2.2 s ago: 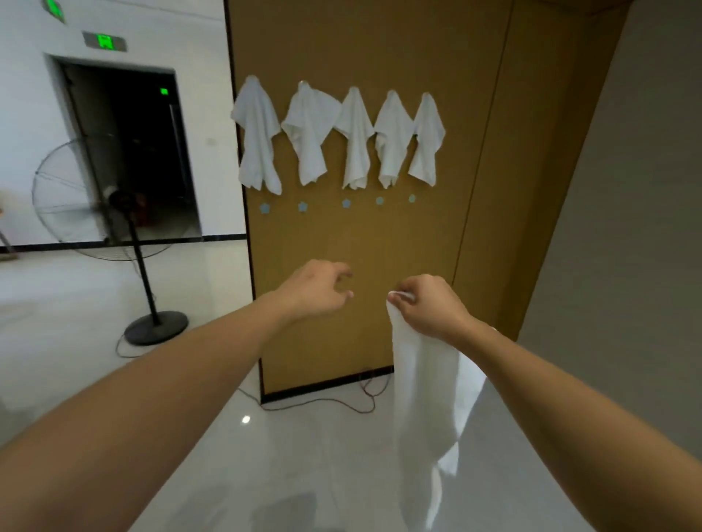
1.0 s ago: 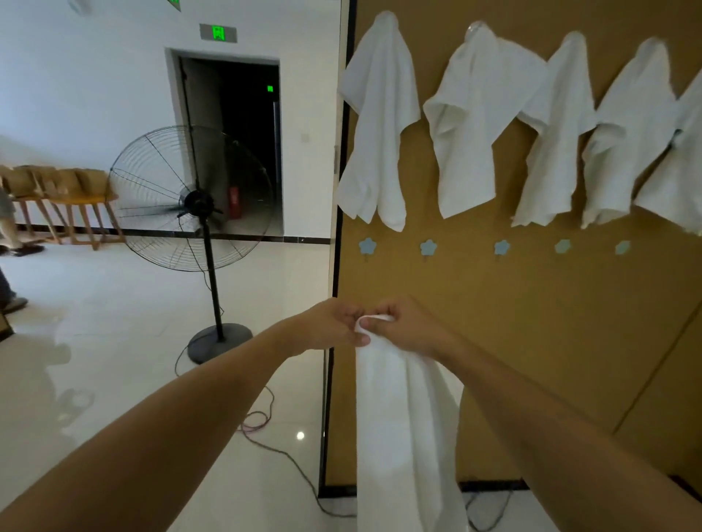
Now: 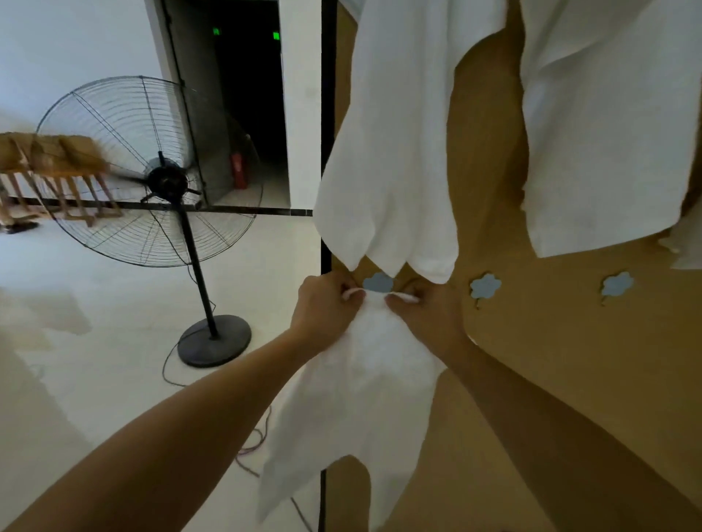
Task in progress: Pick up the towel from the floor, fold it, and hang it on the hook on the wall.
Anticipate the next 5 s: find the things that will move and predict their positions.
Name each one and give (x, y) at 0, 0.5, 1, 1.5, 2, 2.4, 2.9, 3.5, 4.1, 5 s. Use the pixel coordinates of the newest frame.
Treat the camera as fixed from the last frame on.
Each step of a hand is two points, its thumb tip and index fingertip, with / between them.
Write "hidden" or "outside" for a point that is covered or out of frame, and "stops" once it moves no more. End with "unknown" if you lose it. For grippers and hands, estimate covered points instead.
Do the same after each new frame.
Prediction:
white towel: (362, 395) (370, 393) (363, 397) (371, 364) (370, 364) (377, 378) (371, 383) hidden hidden hidden
left hand: (357, 287)/(354, 292) (363, 322)/(366, 305) (361, 339)/(356, 324) (375, 372)/(363, 355) (371, 368)/(362, 365) (353, 391)/(355, 379) (373, 526)/(386, 512) unknown
right hand: (393, 299)/(414, 313) (382, 323)/(379, 317) (378, 350)/(373, 343) (378, 360)/(376, 356) (371, 370)/(371, 368) (366, 404)/(379, 399) outside unknown

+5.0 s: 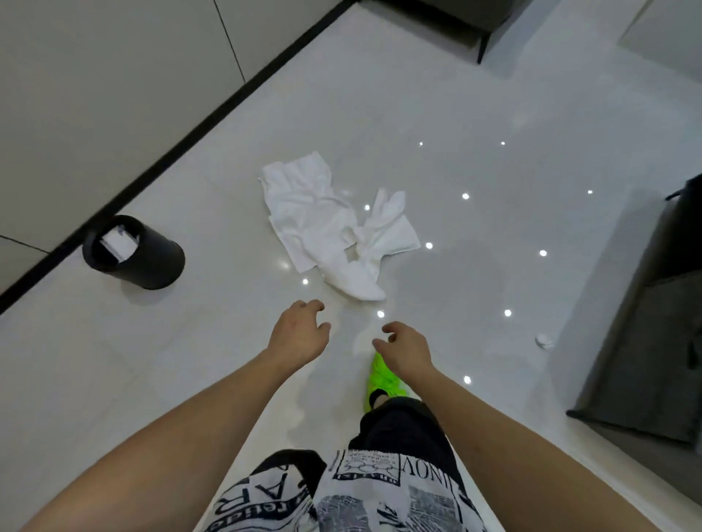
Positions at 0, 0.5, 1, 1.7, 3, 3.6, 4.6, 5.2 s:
white towel: (386, 230) (386, 230) (385, 233) (383, 214) outside outside hidden hidden
left hand: (326, 321)/(319, 305) (346, 274)/(342, 271) (352, 271)/(352, 266) (395, 216)/(390, 215) unknown
right hand: (375, 339)/(382, 329) (374, 280)/(378, 280) (376, 259)/(377, 263) (399, 202)/(396, 210) unknown

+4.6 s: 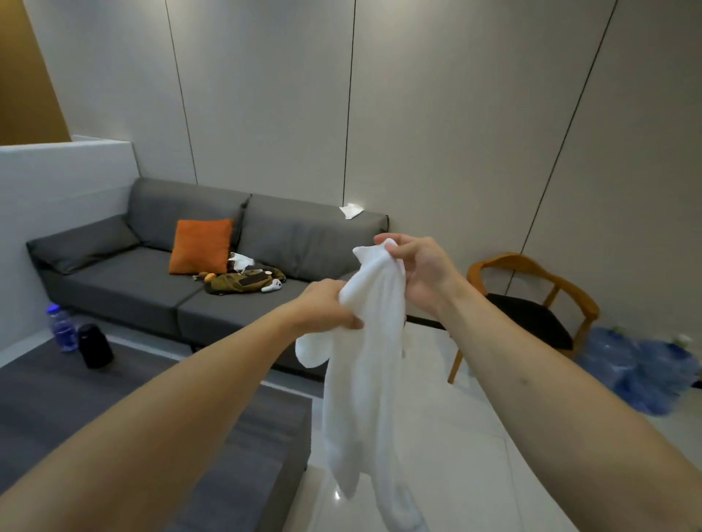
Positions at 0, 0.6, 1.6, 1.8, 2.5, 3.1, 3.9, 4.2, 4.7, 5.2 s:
white towel: (365, 367) (276, 290) (157, 292) (98, 285) (85, 290) (212, 413) (173, 419) (178, 433) (185, 435) (210, 453)
left hand: (364, 323)/(361, 305) (281, 240)/(285, 231) (36, 219)/(19, 218) outside (14, 279)/(2, 286) (229, 478)/(226, 471) (92, 447)/(83, 447) (159, 501)/(147, 513) (187, 521)/(191, 523) outside
right hand: (385, 252)/(375, 244) (284, 245)/(262, 223) (153, 201)/(163, 190) (101, 184)/(111, 182) (142, 253)/(147, 248) (275, 375)/(280, 374) (190, 360)/(192, 358) (234, 399)/(239, 399) (255, 404)/(255, 408) (266, 420)/(270, 421)

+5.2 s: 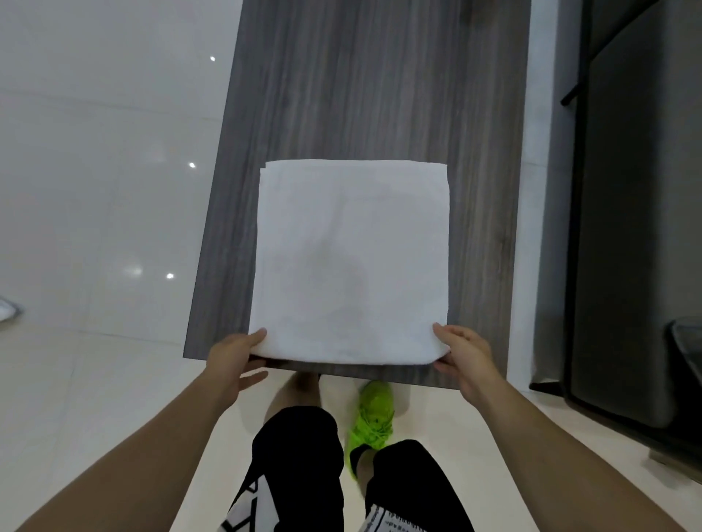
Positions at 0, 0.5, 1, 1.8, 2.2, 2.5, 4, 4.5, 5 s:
white towel: (353, 263) (354, 292) (352, 278) (351, 274) (357, 177) outside (356, 215) (359, 222) (354, 234)
left hand: (266, 336)/(260, 342) (253, 354)/(253, 350) (280, 213)/(267, 216) (278, 201)/(270, 215) (255, 68)/(250, 72) outside (256, 315)/(253, 310) (247, 306)/(243, 313) (279, 315)/(259, 320)
right hand: (434, 329)/(437, 332) (440, 347)/(444, 342) (424, 216)/(435, 217) (444, 217)/(445, 223) (488, 104)/(512, 132) outside (426, 323)/(433, 321) (425, 334)/(428, 337) (402, 342)/(416, 331)

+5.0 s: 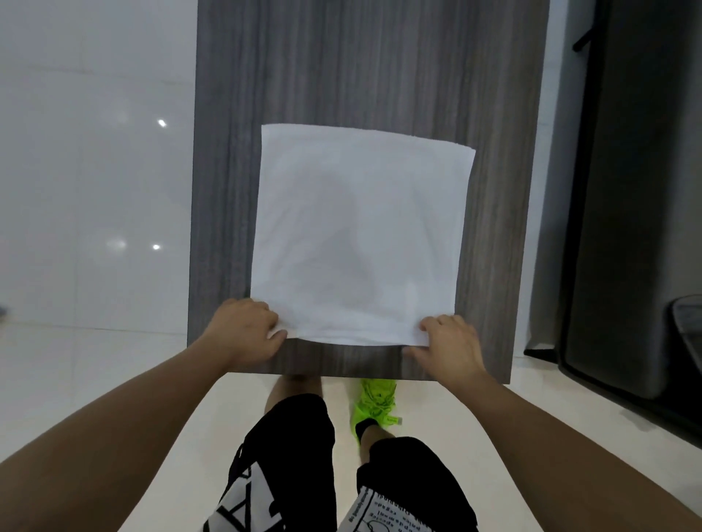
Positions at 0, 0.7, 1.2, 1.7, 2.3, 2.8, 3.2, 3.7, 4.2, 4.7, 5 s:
left hand: (282, 327)/(262, 332) (314, 145)/(312, 115) (314, 134)/(311, 141) unknown
right hand: (409, 345)/(423, 330) (383, 174)/(387, 130) (383, 155)/(389, 154) unknown

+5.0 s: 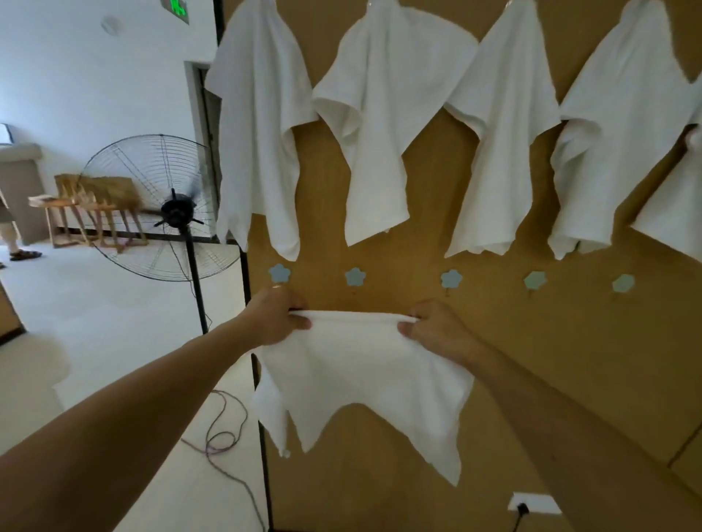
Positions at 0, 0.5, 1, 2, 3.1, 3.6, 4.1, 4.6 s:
white towel: (362, 367) (347, 340) (345, 322) (352, 346) (340, 446) hidden hidden hidden
left hand: (310, 317)/(309, 313) (318, 277)/(318, 282) (329, 301)/(333, 299) (343, 380)/(341, 359) outside unknown
right hand: (400, 323)/(412, 334) (374, 282)/(386, 297) (366, 299)/(380, 315) (362, 359)/(358, 360) outside unknown

